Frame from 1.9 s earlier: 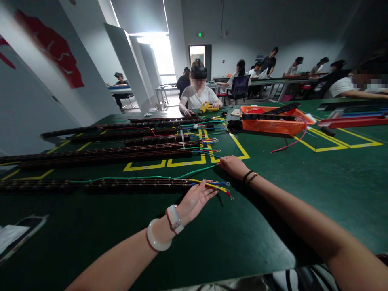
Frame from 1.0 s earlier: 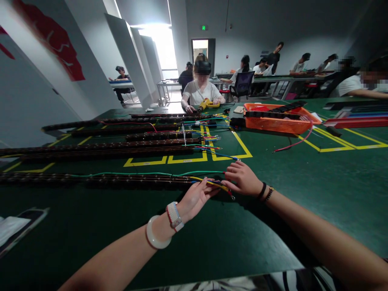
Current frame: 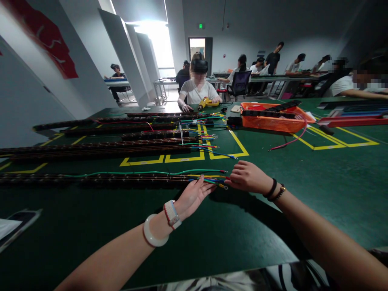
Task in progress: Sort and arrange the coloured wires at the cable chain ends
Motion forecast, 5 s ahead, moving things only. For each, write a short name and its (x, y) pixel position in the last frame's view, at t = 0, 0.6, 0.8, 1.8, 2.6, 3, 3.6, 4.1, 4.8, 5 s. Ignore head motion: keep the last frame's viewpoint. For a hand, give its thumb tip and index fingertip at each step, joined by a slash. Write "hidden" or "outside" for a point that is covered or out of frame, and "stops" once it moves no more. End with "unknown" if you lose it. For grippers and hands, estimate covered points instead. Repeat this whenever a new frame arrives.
long black cable chain with coloured wires: (109, 179) (110, 179) (110, 179) (117, 176) (114, 176) (114, 177) (113, 176) (112, 176) (99, 181) (95, 182)
left hand: (205, 176)/(211, 176) (205, 178)/(211, 180) (205, 177)/(213, 179) (206, 176)/(212, 180) (206, 180)/(211, 188) (206, 179)/(212, 188) (214, 182)/(214, 204) (217, 187)/(213, 206) (203, 191)/(198, 205) (134, 180)/(129, 176)
right hand: (227, 182)/(234, 182) (224, 181)/(232, 183) (224, 183)/(232, 183) (220, 182)/(226, 182) (217, 190)/(224, 188) (218, 199)/(228, 193) (219, 192)/(227, 194) (219, 195)/(225, 197) (208, 185)/(209, 172) (193, 186)/(195, 167)

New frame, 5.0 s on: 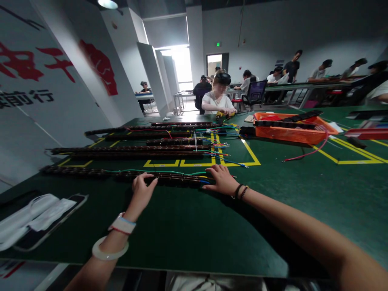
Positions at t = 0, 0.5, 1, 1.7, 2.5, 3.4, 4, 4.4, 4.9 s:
long black cable chain with coloured wires: (130, 175) (128, 171) (133, 161) stops
short black cable chain with coloured wires: (176, 142) (176, 142) (176, 142) (176, 142) (169, 130) (192, 120) (159, 179) (155, 184) (156, 184)
left hand: (155, 179)/(151, 175) (149, 177)/(141, 175) (158, 167)/(150, 163) (158, 168)/(148, 164) (160, 158)/(157, 154) (173, 134)/(186, 127) (157, 188)/(164, 182) (181, 211)/(188, 199) (231, 215)/(241, 220)
right hand: (204, 188)/(206, 172) (195, 179)/(201, 172) (199, 166)/(203, 160) (206, 143)/(208, 136) (192, 116)/(192, 114) (223, 103)/(222, 93) (206, 182)/(207, 181) (205, 192)/(206, 192) (209, 188)/(209, 190)

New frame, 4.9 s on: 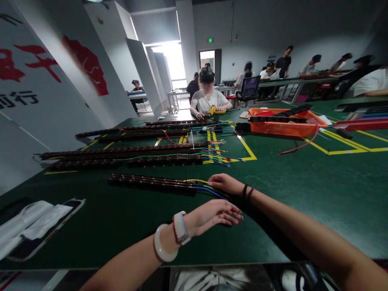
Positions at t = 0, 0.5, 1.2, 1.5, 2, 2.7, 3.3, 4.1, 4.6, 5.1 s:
left hand: (230, 209)/(241, 213) (227, 202)/(236, 206) (210, 186)/(213, 184) (211, 184)/(212, 185) (210, 181)/(214, 186) (209, 182)/(215, 185) (211, 184)/(215, 185) (210, 183)/(216, 185) (208, 183)/(214, 191) (209, 181)/(215, 188)
right hand: (208, 185)/(208, 187) (207, 191)/(210, 192) (211, 188)/(211, 189) (211, 193)/(208, 189) (215, 195)/(219, 191) (218, 176)/(222, 178) (216, 180)/(223, 180) (222, 183)/(227, 184) (221, 186)/(224, 185) (216, 199)/(224, 197)

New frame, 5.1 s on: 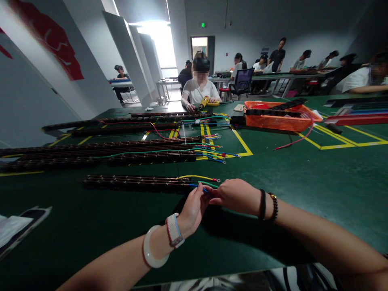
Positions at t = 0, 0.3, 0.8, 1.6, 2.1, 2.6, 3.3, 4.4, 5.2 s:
left hand: (203, 182)/(210, 189) (204, 182)/(211, 188) (217, 191)/(218, 205) (221, 194)/(220, 210) (211, 185)/(217, 194) (204, 185)/(207, 184) (205, 181)/(211, 186) stops
right hand: (211, 201)/(220, 197) (216, 199)/(222, 198) (217, 192)/(223, 195) (203, 191)/(202, 178) (207, 185)/(211, 188) (205, 189)/(206, 189) (213, 191)/(219, 189) (214, 176)/(217, 175) (221, 189)/(221, 191)

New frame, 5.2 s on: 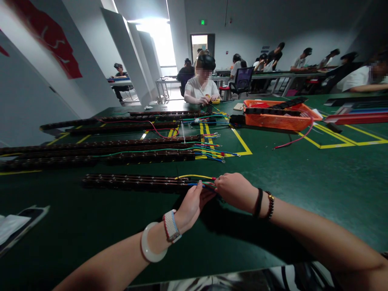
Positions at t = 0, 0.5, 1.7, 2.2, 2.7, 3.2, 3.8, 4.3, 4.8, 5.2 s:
left hand: (204, 181)/(211, 183) (204, 180)/(210, 189) (206, 184)/(212, 186) (212, 191)/(217, 193) (218, 196)/(215, 208) (218, 195)/(216, 205) (209, 184)/(215, 195) (204, 182)/(208, 182) stops
right hand: (219, 188)/(220, 190) (215, 180)/(217, 180) (215, 195)/(218, 197) (216, 193)/(222, 195) (216, 189)/(220, 189) (204, 187)/(206, 177) (205, 184)/(209, 186) (206, 186)/(204, 184) (206, 193)/(211, 185) (213, 193)/(214, 190)

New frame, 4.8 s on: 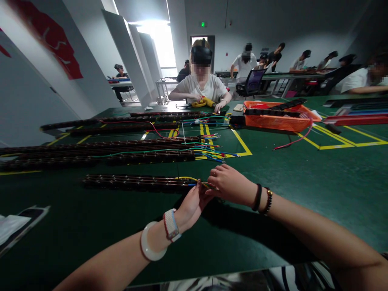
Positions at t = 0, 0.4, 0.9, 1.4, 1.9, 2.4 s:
right hand: (206, 193)/(211, 185) (212, 194)/(213, 191) (215, 177)/(218, 177) (212, 177)/(217, 176) (216, 186)/(221, 189) (216, 181)/(220, 182)

